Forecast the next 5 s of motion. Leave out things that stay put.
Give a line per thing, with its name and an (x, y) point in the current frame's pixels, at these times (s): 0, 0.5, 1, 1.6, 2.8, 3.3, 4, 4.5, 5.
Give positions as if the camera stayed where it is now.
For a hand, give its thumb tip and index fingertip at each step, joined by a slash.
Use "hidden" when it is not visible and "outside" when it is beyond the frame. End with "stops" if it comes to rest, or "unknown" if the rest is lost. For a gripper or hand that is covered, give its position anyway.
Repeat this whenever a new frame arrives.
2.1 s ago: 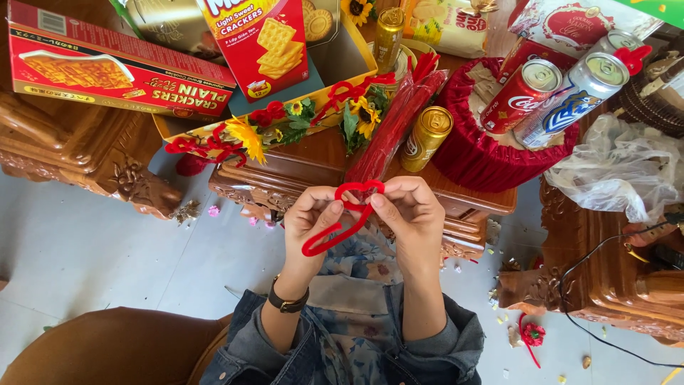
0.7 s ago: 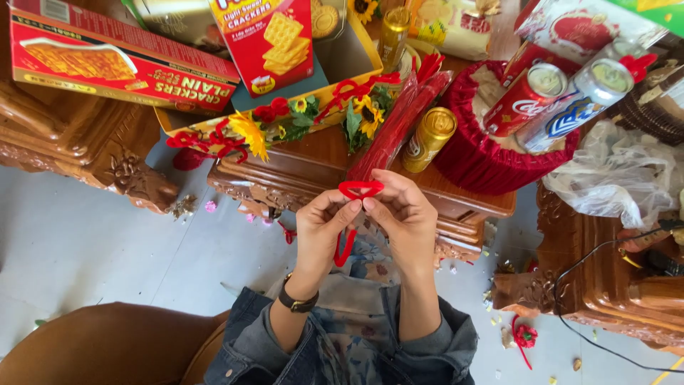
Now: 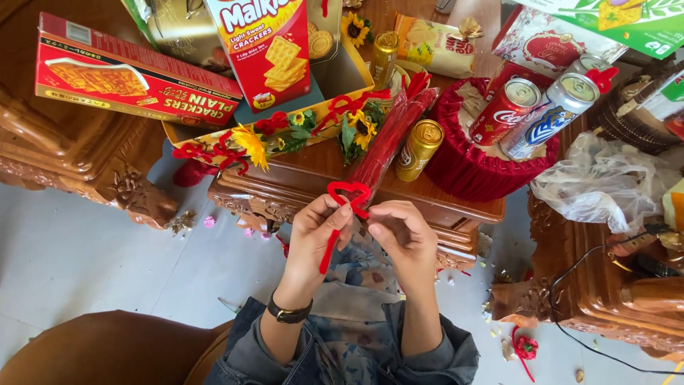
red pipe cleaner heart: (349, 202) (365, 206) (375, 214) (374, 223) (375, 233) (362, 224) (358, 221) (350, 214) (344, 204)
left hand: (350, 207)/(352, 214) (363, 211)/(363, 218) (370, 218)/(359, 232) (366, 226)/(365, 238) (362, 239)/(366, 235) (352, 226)/(361, 230) (353, 225)/(357, 223) (343, 216)/(344, 218) (333, 207)/(333, 209)
right hand: (373, 221)/(376, 210) (371, 217)/(372, 214) (381, 225)/(379, 224) (375, 230)/(375, 227) (373, 231)/(385, 214) (371, 234)/(367, 213) (365, 224)/(359, 211) (354, 224)/(369, 193) (342, 214)/(362, 189)

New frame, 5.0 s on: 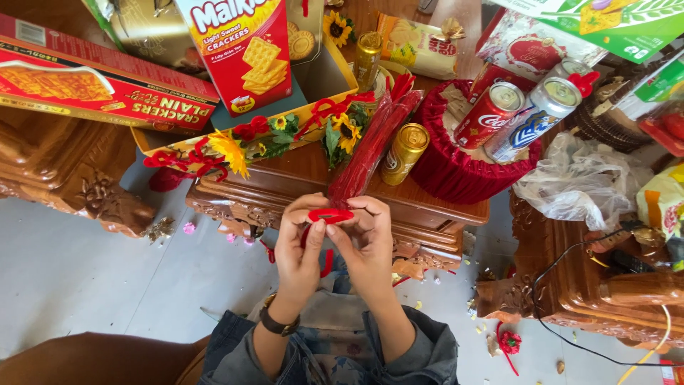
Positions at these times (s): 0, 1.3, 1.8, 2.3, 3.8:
red pipe cleaner heart: (330, 218) (338, 235) (345, 244) (347, 236) (341, 241)
left hand: (319, 221)/(319, 224) (336, 249)/(333, 241) (345, 265)/(352, 270) (340, 249)/(346, 259) (348, 249)/(358, 251)
right hand: (329, 228)/(349, 201) (342, 228)/(334, 211) (335, 237)/(332, 232) (330, 241)/(330, 233) (347, 229)/(342, 224)

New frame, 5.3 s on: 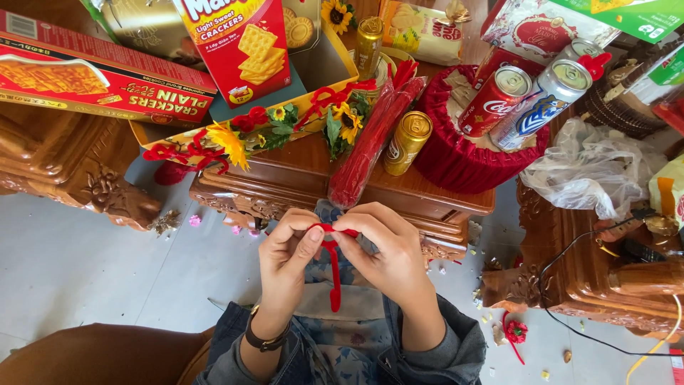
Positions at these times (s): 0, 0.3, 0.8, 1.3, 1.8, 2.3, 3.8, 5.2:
right hand: (335, 229)/(335, 228) (336, 231)/(337, 231) (341, 232)/(336, 232) (340, 236)/(335, 234) (334, 229)/(337, 218) (336, 225)/(336, 217) (322, 223)/(321, 223) (333, 239)/(331, 234)

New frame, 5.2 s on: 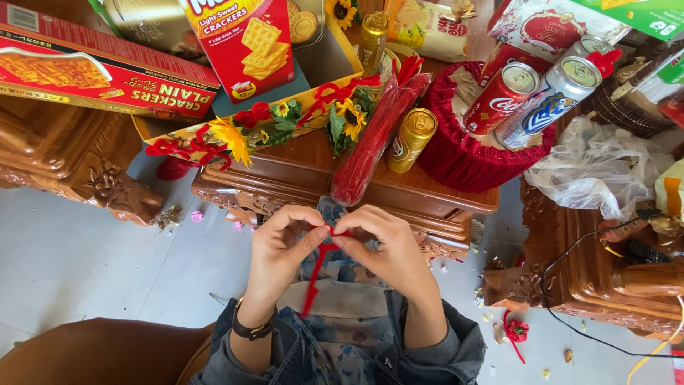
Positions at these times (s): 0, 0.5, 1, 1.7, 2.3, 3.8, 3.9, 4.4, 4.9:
red pipe cleaner heart: (326, 243) (324, 250) (338, 243) (340, 248) (334, 251) (329, 239) (329, 239) (329, 236) (325, 233)
left hand: (326, 228)/(320, 222) (332, 237)/(325, 229) (329, 237)/(324, 230) (331, 245)/(324, 236) (330, 241)/(324, 234) (324, 230)/(324, 229) (326, 228)/(328, 230) (332, 222)/(333, 229) (332, 219)/(330, 230)
right hand: (336, 237)/(334, 231) (335, 252)/(333, 248) (338, 245)/(343, 240) (337, 239)/(342, 232) (331, 240)/(334, 232) (328, 239)/(333, 230) (330, 239)/(334, 232) (340, 231)/(339, 230) (336, 227)/(335, 229)

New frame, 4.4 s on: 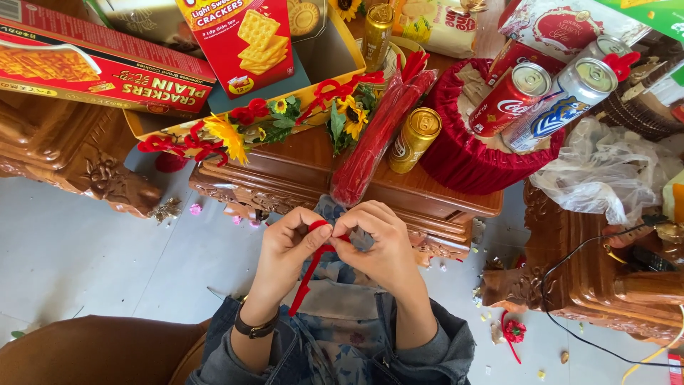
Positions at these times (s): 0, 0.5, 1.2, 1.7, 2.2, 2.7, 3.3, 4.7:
red pipe cleaner heart: (325, 241) (321, 238) (331, 234) (335, 217) (330, 214) (328, 216) (322, 215) (329, 226)
left hand: (328, 226)/(329, 233) (329, 223)/(326, 235) (332, 228)/(338, 225) (327, 221)/(331, 217) (319, 219)/(326, 216) (322, 220)/(325, 216) (314, 218)/(319, 217) (329, 220)/(330, 225)
right hand: (337, 236)/(335, 236) (333, 231)/(331, 235) (335, 222)/(331, 215) (343, 211)/(336, 207) (339, 208)/(334, 204) (337, 212)/(334, 208) (330, 214)/(328, 210) (339, 215)/(335, 215)

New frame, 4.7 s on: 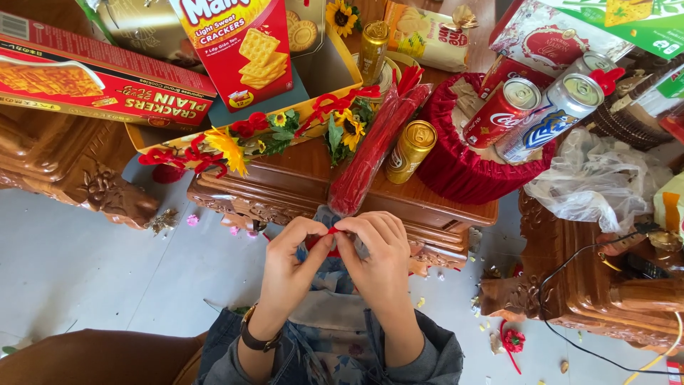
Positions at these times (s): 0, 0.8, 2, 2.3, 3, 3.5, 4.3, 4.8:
red pipe cleaner heart: (329, 240) (327, 238) (303, 233) (307, 226) (291, 223) (271, 210) (182, 192) (354, 215)
left hand: (329, 234)/(330, 239) (324, 236)/(325, 240) (296, 230)/(299, 224) (317, 236)/(316, 224) (300, 236)/(297, 227) (277, 220)/(283, 218) (203, 200)/(207, 195) (350, 231)/(354, 223)
right hand: (339, 229)/(335, 228) (337, 229)/(333, 231) (317, 242)/(316, 239) (322, 238)/(320, 237) (312, 249)/(301, 248) (310, 258)/(295, 256) (326, 283)/(310, 283) (360, 212)/(357, 210)

